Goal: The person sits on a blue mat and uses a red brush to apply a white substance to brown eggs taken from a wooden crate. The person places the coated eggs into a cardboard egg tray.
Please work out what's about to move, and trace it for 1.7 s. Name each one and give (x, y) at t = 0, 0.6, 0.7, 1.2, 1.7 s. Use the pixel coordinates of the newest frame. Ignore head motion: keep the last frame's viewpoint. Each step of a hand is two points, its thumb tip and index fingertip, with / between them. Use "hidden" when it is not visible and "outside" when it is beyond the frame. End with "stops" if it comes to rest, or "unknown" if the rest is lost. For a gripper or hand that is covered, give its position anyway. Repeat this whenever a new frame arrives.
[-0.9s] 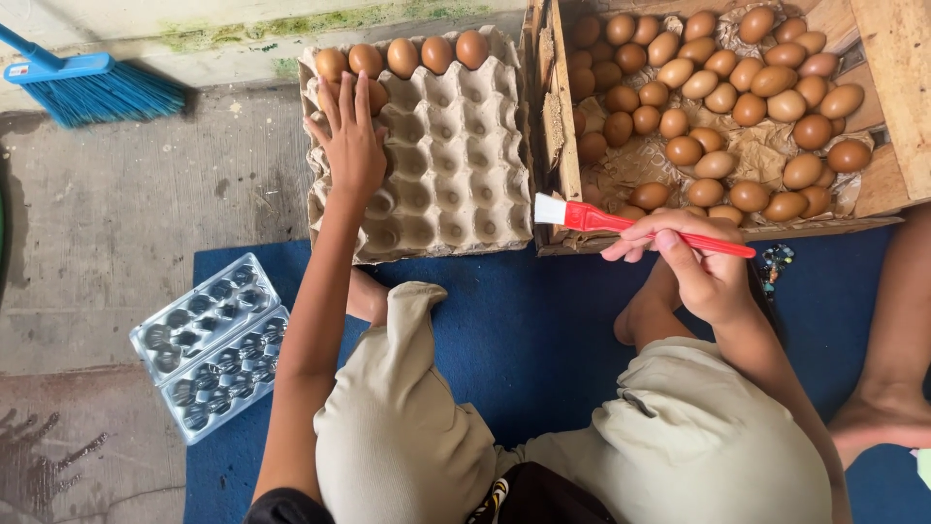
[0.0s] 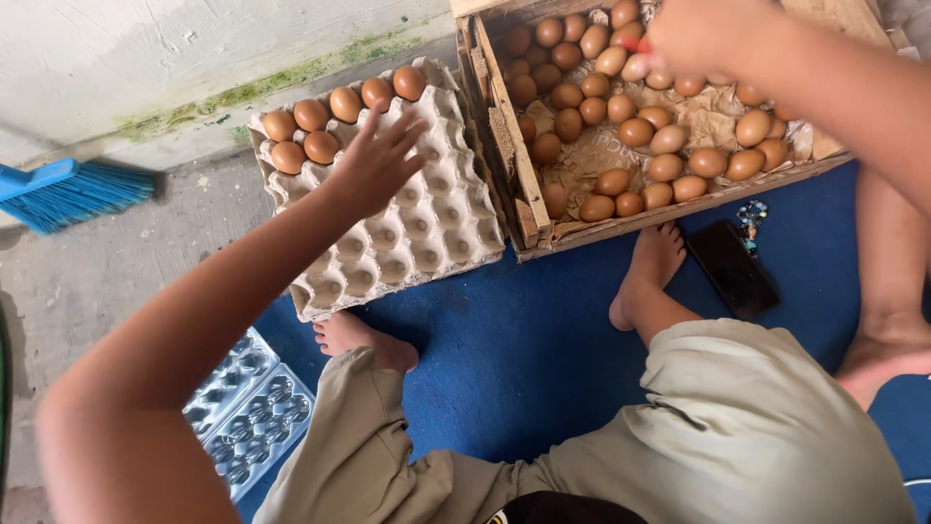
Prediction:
red brush with white bristles: (644, 45) (635, 113) (634, 116) (634, 120) (632, 140)
left hand: (393, 183)/(421, 156) (471, 158)/(470, 128) stops
right hand: (635, 85)/(697, 76) (645, 122)/(648, 124) (648, 127)/(639, 120) (630, 143)/(639, 119) (613, 168)/(642, 147)

